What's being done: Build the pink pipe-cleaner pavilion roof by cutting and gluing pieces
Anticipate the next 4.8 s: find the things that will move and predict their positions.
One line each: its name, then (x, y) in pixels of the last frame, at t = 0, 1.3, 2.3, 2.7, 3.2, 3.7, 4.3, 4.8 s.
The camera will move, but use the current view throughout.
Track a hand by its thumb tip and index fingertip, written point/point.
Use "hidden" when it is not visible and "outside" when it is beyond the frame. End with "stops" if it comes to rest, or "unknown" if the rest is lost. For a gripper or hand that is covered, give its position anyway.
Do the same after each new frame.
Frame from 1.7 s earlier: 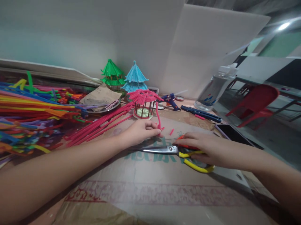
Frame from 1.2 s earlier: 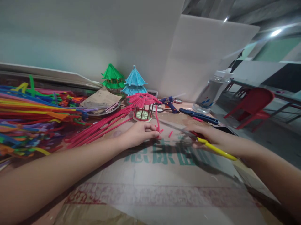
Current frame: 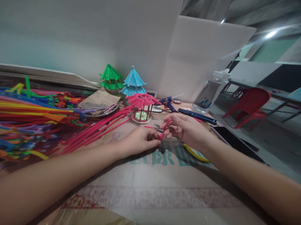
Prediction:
scissors with red and yellow handles: (183, 139) (183, 139) (183, 139) (183, 139) (183, 139) (190, 136) (196, 134) (194, 142)
pink pipe cleaner length: (165, 128) (164, 124) (157, 123) (158, 123) stops
left hand: (161, 144)/(161, 147) (162, 139)/(160, 142) (161, 135)/(156, 138) (160, 137)/(155, 141) (160, 135)/(158, 138) (162, 137)/(157, 139) (161, 138)/(158, 140) (160, 139)/(159, 139)
right hand: (170, 116)/(166, 122) (159, 130)/(163, 131) (157, 138)/(161, 128) (156, 141)/(159, 131) (162, 144)/(162, 135) unknown

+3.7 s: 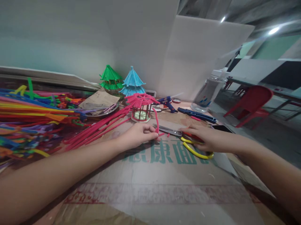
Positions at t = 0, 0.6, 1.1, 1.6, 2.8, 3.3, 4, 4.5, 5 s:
scissors with red and yellow handles: (189, 133) (194, 132) (191, 140) hidden (187, 134) stops
pink pipe cleaner length: (157, 121) (158, 122) (158, 123) (157, 122) (167, 127) (162, 122) stops
left hand: (160, 135)/(156, 137) (160, 136)/(157, 138) (158, 137)/(158, 138) (160, 134)/(156, 137) (161, 141)/(158, 143) stops

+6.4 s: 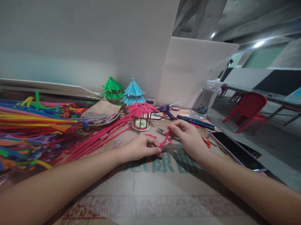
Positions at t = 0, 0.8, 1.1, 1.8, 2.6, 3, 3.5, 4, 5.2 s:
scissors with red and yellow handles: (187, 141) (187, 141) (183, 142) (189, 140) (193, 146) (192, 149) (191, 149) stops
pink pipe cleaner length: (166, 137) (159, 127) (160, 128) (161, 127) (161, 127) (161, 128) (161, 128) (162, 128) hidden
left hand: (163, 151)/(161, 155) (161, 142)/(159, 145) stops
right hand: (168, 124)/(169, 128) (166, 136)/(165, 138) (184, 144)/(181, 141) (189, 142)/(188, 136) (189, 155)/(187, 149) (187, 158)/(186, 151) (187, 159)/(186, 152) (188, 159)/(187, 153) (186, 158)/(188, 154)

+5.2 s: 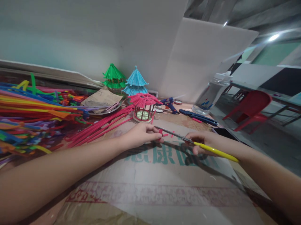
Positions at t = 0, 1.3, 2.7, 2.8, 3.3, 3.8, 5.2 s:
pink pipe cleaner length: hidden hidden (157, 122) (157, 123) (165, 131) (164, 127) (163, 128)
left hand: (164, 136)/(161, 139) (159, 131)/(162, 125) (160, 129)/(158, 132) (159, 128)/(159, 129) (162, 134)/(162, 134) (163, 135)/(163, 137) (162, 136)/(161, 138)
right hand: (189, 151)/(190, 148) (160, 117)/(163, 118) (160, 134)/(159, 128) (165, 132)/(163, 129) (168, 127)/(168, 126) (162, 131)/(162, 131) (160, 132)/(162, 133)

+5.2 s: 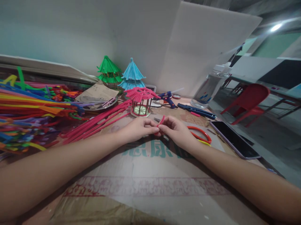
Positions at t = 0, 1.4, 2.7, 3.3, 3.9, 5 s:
right hand: (158, 126)/(160, 127) (158, 124)/(161, 127) (163, 118)/(164, 119) (158, 126)/(160, 127) stops

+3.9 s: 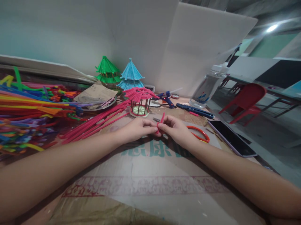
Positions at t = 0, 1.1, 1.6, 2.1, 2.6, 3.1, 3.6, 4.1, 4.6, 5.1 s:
left hand: (160, 130)/(160, 135) (159, 130)/(159, 136) (160, 131)/(160, 136) (160, 133)/(160, 137) (158, 131)/(160, 137) (161, 138)/(162, 133) (160, 138)/(160, 135) (160, 136)/(160, 138) (160, 125)/(160, 132) (161, 133)/(159, 135)

